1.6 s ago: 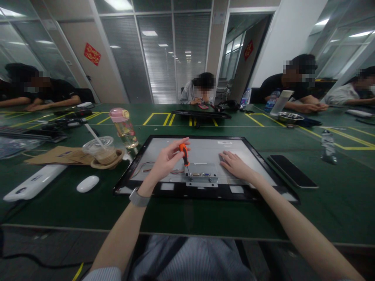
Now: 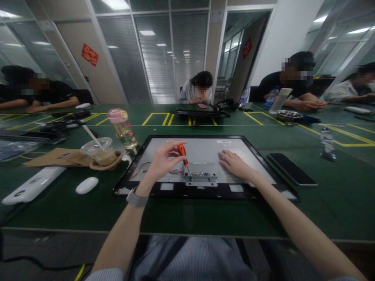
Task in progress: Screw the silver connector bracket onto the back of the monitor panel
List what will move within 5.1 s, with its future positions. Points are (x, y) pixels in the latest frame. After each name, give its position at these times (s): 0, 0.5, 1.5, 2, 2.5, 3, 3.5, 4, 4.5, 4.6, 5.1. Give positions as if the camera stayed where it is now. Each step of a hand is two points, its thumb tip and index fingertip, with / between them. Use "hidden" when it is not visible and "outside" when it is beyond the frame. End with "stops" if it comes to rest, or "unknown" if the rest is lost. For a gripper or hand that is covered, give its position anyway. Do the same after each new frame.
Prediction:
orange and black screwdriver: (185, 158) (191, 155) (202, 161) (204, 162) (202, 161) (199, 162) (200, 161) (200, 161) (199, 161) (199, 161) (184, 155)
left hand: (186, 157)/(187, 144) (188, 151)/(184, 139) (200, 159)/(199, 145) (196, 156)/(202, 146) (195, 157)/(200, 146) (196, 157)/(197, 148) (195, 160)/(199, 146) (195, 160)/(198, 142) (196, 160)/(195, 145) (196, 159)/(195, 146) (182, 147)/(180, 137)

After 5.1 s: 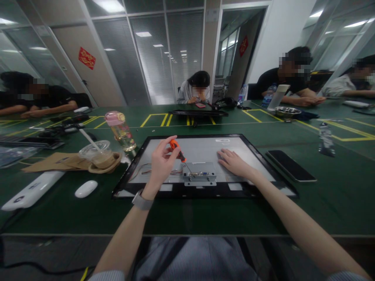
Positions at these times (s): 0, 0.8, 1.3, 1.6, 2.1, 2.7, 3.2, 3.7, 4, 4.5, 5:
orange and black screwdriver: (181, 156) (162, 154) (159, 163) stops
left hand: (179, 148)/(177, 138) (161, 157)/(161, 155) (187, 181)/(189, 161) (186, 181)/(191, 163) (186, 173)/(189, 158) (187, 172)/(191, 158) (186, 177)/(191, 162) (185, 180)/(192, 165) (186, 180)/(192, 166) (189, 178)/(194, 164) (190, 179)/(196, 165)
right hand: (219, 160)/(217, 153) (220, 160)/(217, 154) (214, 179)/(209, 163) (214, 178)/(208, 163) (212, 171)/(207, 157) (211, 170)/(207, 157) (213, 174)/(209, 161) (215, 178)/(211, 162) (215, 178)/(211, 162) (211, 175)/(207, 162) (209, 178)/(205, 166)

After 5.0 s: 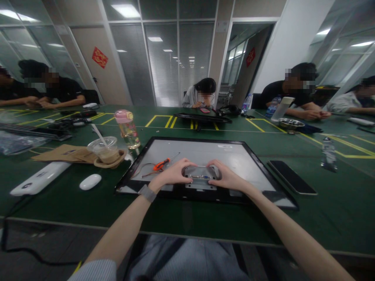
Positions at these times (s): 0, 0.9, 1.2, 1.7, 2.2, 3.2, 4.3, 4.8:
orange and black screwdriver: (165, 162) (165, 162) (165, 162) (164, 161) (192, 165) (224, 159) (219, 161) (219, 162)
left hand: (191, 181)/(197, 168) (191, 181)/(201, 171) (191, 182)/(201, 174) (166, 163)/(165, 160) (201, 166)/(197, 161) (188, 163)/(192, 164) (189, 165)/(192, 168) (190, 166)/(193, 168)
right hand: (210, 181)/(207, 170) (210, 181)/(206, 178) (210, 181)/(204, 179) (211, 170)/(207, 170) (207, 172)/(195, 166) (224, 155)/(227, 141) (219, 160)/(222, 146) (218, 162)/(221, 148)

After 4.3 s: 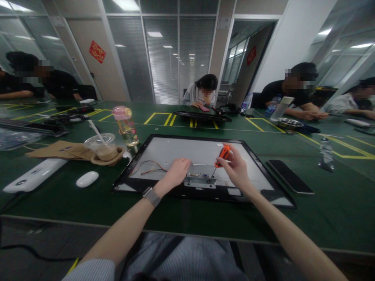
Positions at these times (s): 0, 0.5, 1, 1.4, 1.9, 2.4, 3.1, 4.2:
right hand: (218, 159)/(222, 145) (217, 161)/(221, 146) (217, 162)/(221, 146) (222, 159)/(222, 146) (221, 157)/(220, 147) (211, 154)/(209, 152) (222, 150)/(215, 145) (224, 149)/(219, 151)

